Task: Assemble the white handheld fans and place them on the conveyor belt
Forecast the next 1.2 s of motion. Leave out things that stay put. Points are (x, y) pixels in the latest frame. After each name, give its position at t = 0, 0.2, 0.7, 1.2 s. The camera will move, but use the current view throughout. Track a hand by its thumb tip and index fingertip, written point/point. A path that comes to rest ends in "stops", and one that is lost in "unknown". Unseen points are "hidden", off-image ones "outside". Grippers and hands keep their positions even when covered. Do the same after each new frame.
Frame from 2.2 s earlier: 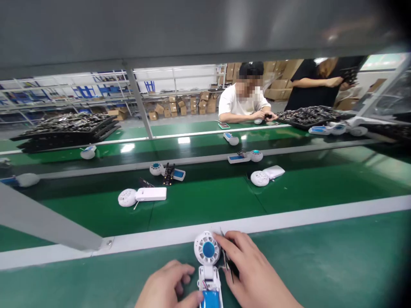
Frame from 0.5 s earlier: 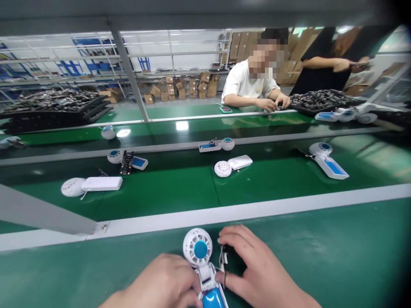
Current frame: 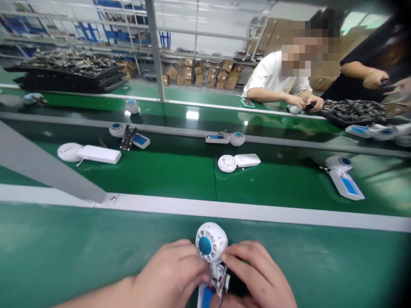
white handheld fan with blue battery: (211, 265) (208, 267) (206, 271) (214, 279)
left hand: (207, 272)/(210, 281) (203, 270)/(212, 277) (202, 275)/(207, 282) (211, 291)/(210, 291)
right hand: (216, 297)/(221, 260) (216, 293)/(220, 260) (216, 300)/(217, 258) (226, 303)/(230, 275)

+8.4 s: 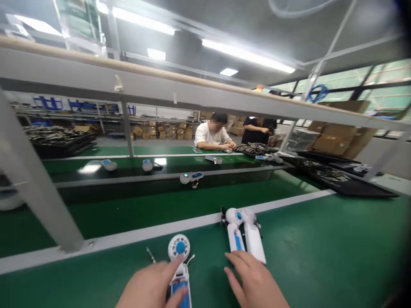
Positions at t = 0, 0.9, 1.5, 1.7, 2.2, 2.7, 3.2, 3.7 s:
right hand: (228, 267)/(220, 257) (185, 263)/(183, 271) (186, 267)/(183, 273) (187, 269)/(186, 271) (189, 268)/(189, 273) (190, 268)/(192, 275) (191, 264)/(191, 275) (192, 264)/(192, 276)

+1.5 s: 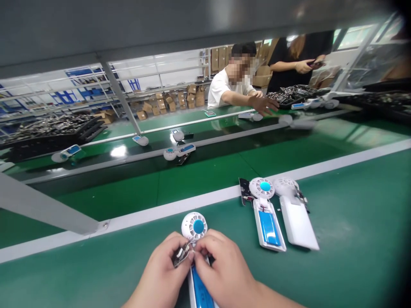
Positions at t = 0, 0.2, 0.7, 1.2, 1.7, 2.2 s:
white handheld fan with blue battery: (197, 257) (198, 258) (201, 267) (202, 265) (202, 265) (205, 263)
left hand: (196, 247)/(195, 259) (192, 250)/(194, 244) (191, 256)/(202, 245) (191, 260)/(204, 242) (192, 261)/(203, 243) (194, 261)/(208, 245)
right hand: (202, 253)/(198, 260) (203, 254)/(201, 259) (204, 255)/(205, 263) (206, 254)/(208, 265) stops

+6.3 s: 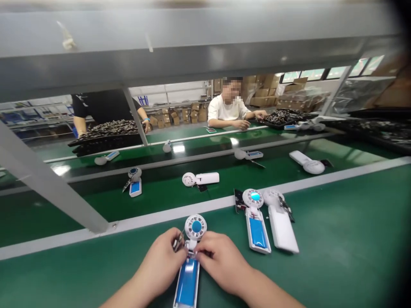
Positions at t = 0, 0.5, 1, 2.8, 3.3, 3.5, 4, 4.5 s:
white handheld fan with blue battery: (191, 259) (189, 243) (199, 240) (176, 173) stops
white handheld fan with blue battery: (200, 179) (200, 179) (200, 179) (137, 188) (161, 198) (165, 208) (183, 249) (183, 244)
left hand: (184, 250)/(180, 249) (191, 247)/(193, 252) (185, 250)/(194, 241) (166, 176)/(164, 170) (154, 213)/(162, 209) unknown
right hand: (200, 253)/(190, 259) (198, 251)/(195, 256) (198, 255)/(197, 258) (204, 231)/(200, 222) (205, 232)/(199, 225) (209, 231)/(203, 219) (193, 256)/(191, 268) (195, 238)/(193, 245)

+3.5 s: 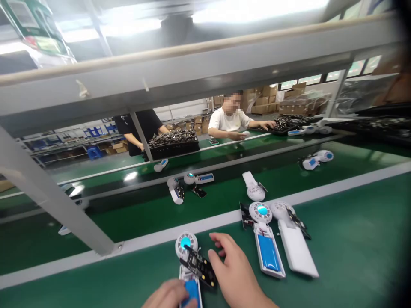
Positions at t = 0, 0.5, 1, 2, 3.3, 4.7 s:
white handheld fan with blue battery: (167, 228) (183, 273) (185, 267) (191, 269) (196, 264) (189, 264)
right hand: (215, 251)/(208, 237) (199, 281)/(197, 296) (201, 260)/(199, 268) (202, 263)/(193, 264) (203, 257)/(195, 257) (203, 258)/(196, 264)

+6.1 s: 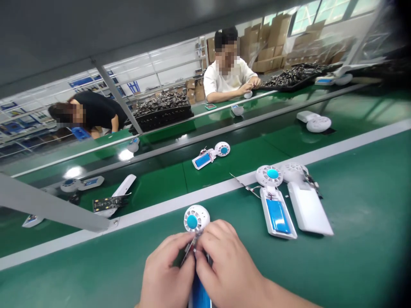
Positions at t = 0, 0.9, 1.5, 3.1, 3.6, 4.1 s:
white handheld fan with blue battery: (198, 254) (205, 258) (143, 198) hidden hidden (296, 209)
white handheld fan with black circuit board: (117, 196) (117, 196) (117, 196) hidden (177, 260) (177, 260)
white handheld fan with blue battery: (211, 155) (211, 155) (211, 155) (211, 155) (211, 155) (118, 184)
left hand: (190, 248)/(196, 237) (195, 256)/(209, 245) (32, 241)/(29, 237) unknown
right hand: (202, 249)/(203, 259) (207, 247)/(206, 257) (142, 188)/(148, 194) unknown

